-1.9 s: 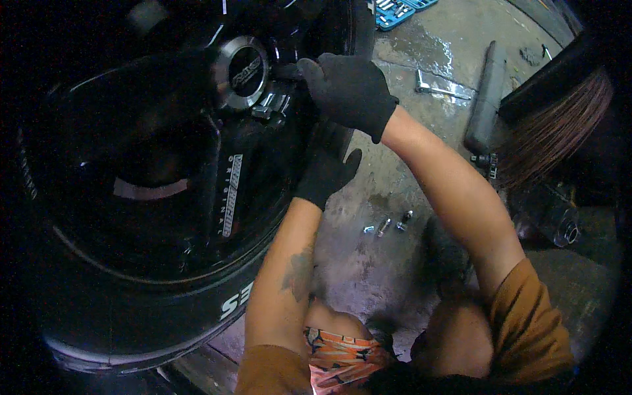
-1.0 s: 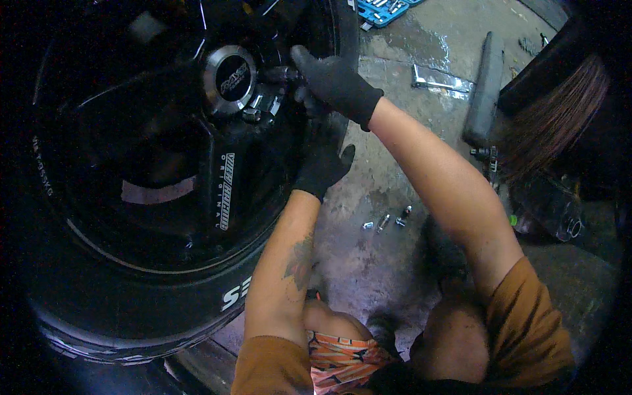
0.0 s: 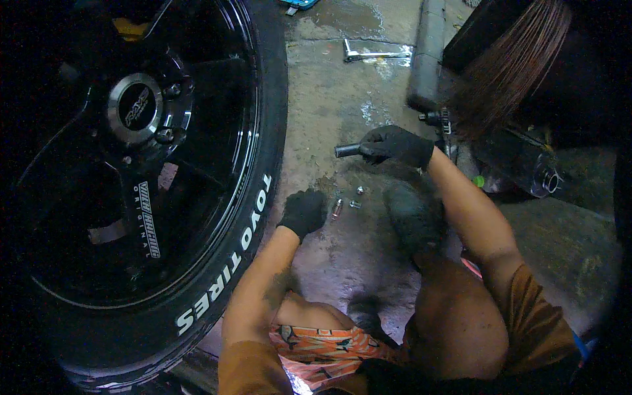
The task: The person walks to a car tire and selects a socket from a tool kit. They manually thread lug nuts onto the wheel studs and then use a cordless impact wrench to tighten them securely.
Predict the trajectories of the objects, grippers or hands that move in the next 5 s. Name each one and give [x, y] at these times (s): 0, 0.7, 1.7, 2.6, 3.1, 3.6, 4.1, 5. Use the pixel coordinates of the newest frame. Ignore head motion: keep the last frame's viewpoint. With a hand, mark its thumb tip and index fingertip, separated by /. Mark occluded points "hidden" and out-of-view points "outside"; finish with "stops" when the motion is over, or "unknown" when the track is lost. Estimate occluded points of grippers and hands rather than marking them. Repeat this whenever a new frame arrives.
black deep socket: [351, 150] [339, 143] [316, 161] [162, 151] [157, 166] [156, 162] [147, 156] [144, 165]
short chrome lug nut: [319, 197] [312, 164] [292, 174] [134, 164] hidden hidden hidden hidden
left hand: [322, 207]/[318, 203] [316, 168]/[315, 163] [302, 179]/[289, 156] [267, 174]/[253, 152] [269, 163]/[257, 141] [265, 165]/[259, 145] [260, 162]/[254, 143] [270, 165]/[255, 142]
right hand: [364, 153]/[365, 155] [350, 145]/[347, 138] [326, 159]/[322, 156] [175, 161]/[171, 133] [170, 178]/[155, 152] [158, 177]/[183, 166] [149, 152]/[169, 157] [157, 186]/[164, 164]

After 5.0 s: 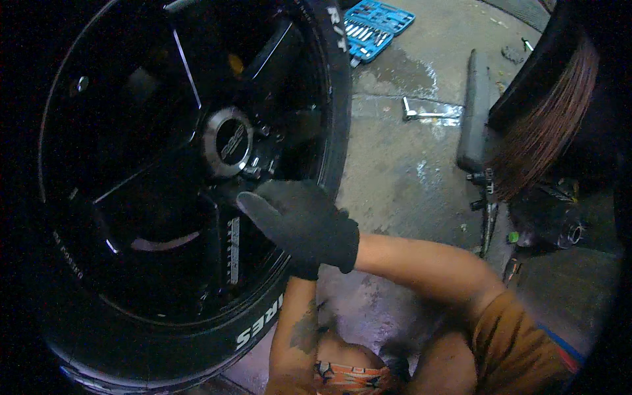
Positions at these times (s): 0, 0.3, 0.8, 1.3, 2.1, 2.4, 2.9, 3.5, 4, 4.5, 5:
black deep socket: [231, 196] [247, 203] [230, 195] [246, 199] [244, 195] [314, 203] [387, 211] hidden hidden [417, 226] [409, 237]
right hand: [243, 217]/[249, 198] [250, 221]/[252, 189] [241, 205]/[257, 205] [244, 210]/[250, 187] [241, 203]/[241, 185] [238, 202]/[245, 191] [398, 213]/[404, 211] [414, 248]/[413, 241] [413, 246]/[416, 244] [421, 234]/[412, 231] [415, 239]/[408, 234]

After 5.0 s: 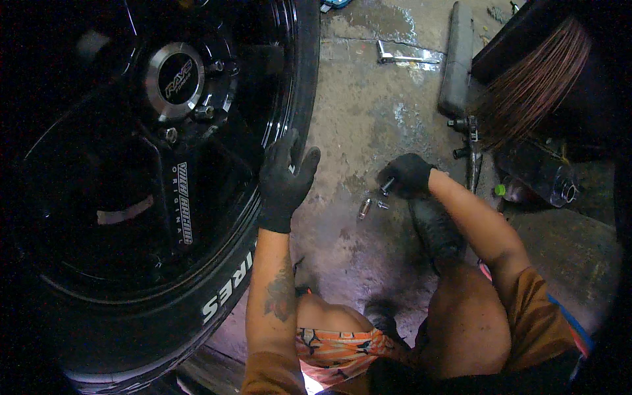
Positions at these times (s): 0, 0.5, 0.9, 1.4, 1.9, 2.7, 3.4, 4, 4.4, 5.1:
black deep socket: [389, 185] [367, 160] [341, 174] [348, 150] [347, 159] [331, 162] [310, 147] [161, 97] [150, 98] [160, 88]
short chrome lug nut: [383, 193] [354, 169] [345, 165] [331, 159] [332, 169] [307, 166] [291, 147] hidden hidden hidden
left hand: [316, 152]/[295, 135] [329, 168]/[319, 153] [318, 162]/[315, 154] [328, 181]/[320, 164] [330, 182]/[327, 163] [308, 171]/[304, 163] [293, 171]/[286, 150] [295, 182]/[289, 164] [277, 180]/[263, 166] [137, 106]/[166, 67]
right hand: [395, 187]/[388, 181] [371, 172]/[372, 168] [345, 179]/[346, 169] [334, 159]/[329, 161] [340, 183]/[341, 170] [344, 170]/[326, 147] [321, 147]/[312, 147] [175, 117]/[165, 95] [157, 113]/[159, 84] [167, 97]/[174, 87]

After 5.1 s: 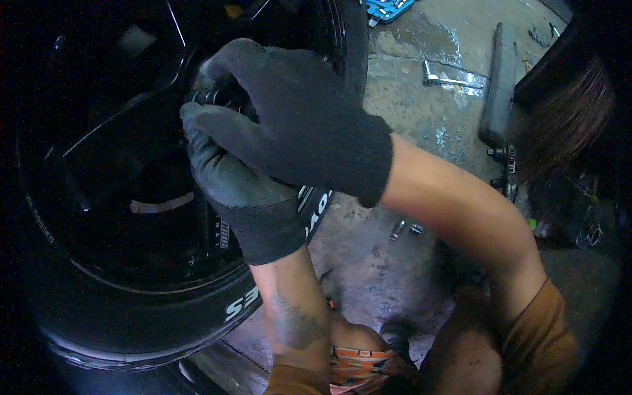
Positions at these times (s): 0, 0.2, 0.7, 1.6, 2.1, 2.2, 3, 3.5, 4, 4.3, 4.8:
black deep socket: [209, 98] [205, 105] [201, 104] [205, 99] [212, 98] [212, 84] [204, 103] [215, 92] hidden hidden hidden
left hand: [185, 113]/[215, 77] [180, 120]/[208, 81] [185, 120]/[202, 79] [291, 171]/[276, 171] [304, 152]/[289, 153] [303, 153]/[290, 153] [302, 153]/[285, 153] [304, 153]/[291, 163] [297, 150]/[289, 155] stops
right hand: [217, 109]/[223, 99] [224, 117]/[223, 99] [224, 113]/[224, 99] [214, 109]/[219, 92] [217, 95]/[224, 100] [216, 103]/[223, 93] [183, 108]/[211, 78] [206, 113]/[216, 80] [172, 111]/[217, 107] [172, 113]/[216, 106] [200, 111]/[207, 89]

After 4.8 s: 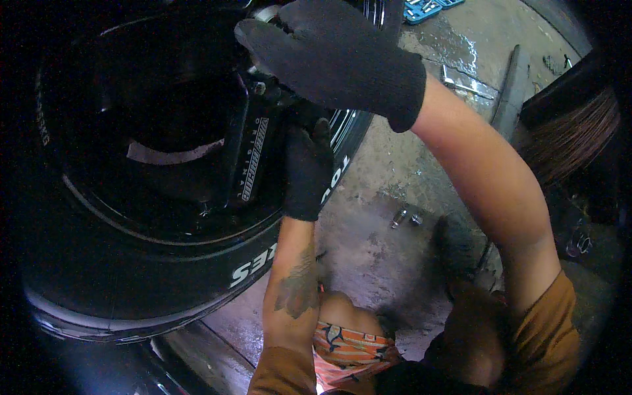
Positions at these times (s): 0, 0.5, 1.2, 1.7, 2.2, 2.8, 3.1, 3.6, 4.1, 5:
black deep socket: hidden [296, 24] hidden hidden [429, 109] [417, 137] [393, 143] [348, 56] outside hidden
short chrome lug nut: [416, 219] [416, 219] [416, 219] [416, 219] [407, 195] [386, 144] [367, 114] [315, 47] hidden hidden
left hand: [324, 123]/[313, 126] [327, 126]/[315, 128] [323, 127]/[309, 135] [399, 183]/[394, 158] [423, 215]/[420, 213] [378, 136]/[386, 135] [362, 137]/[367, 136] [331, 152]/[305, 140] [340, 145]/[298, 138] [335, 142]/[293, 135]
right hand: [259, 53]/[268, 36] [270, 34]/[294, 17] [279, 53]/[293, 38] [299, 69]/[295, 43] [442, 113]/[434, 103] [433, 145]/[418, 121] [407, 151]/[392, 132] [373, 63]/[351, 59] outside outside

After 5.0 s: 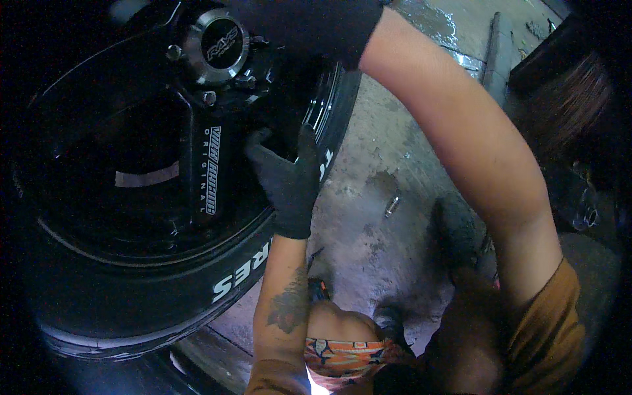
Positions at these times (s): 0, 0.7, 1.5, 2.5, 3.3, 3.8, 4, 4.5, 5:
long chrome lug nut with key: [392, 206] [392, 206] [392, 206] [383, 144] [279, 21] outside outside [247, 2] [233, 8]
left hand: [307, 131]/[263, 129] [306, 109]/[282, 107] [303, 115]/[271, 116] [390, 151]/[381, 144] [286, 134]/[261, 131] [314, 121]/[270, 123] stops
right hand: outside outside outside [410, 144]/[402, 120] [301, 32]/[293, 29] [255, 7]/[266, 6] [251, 25]/outside [255, 24]/[260, 9] [252, 7]/outside

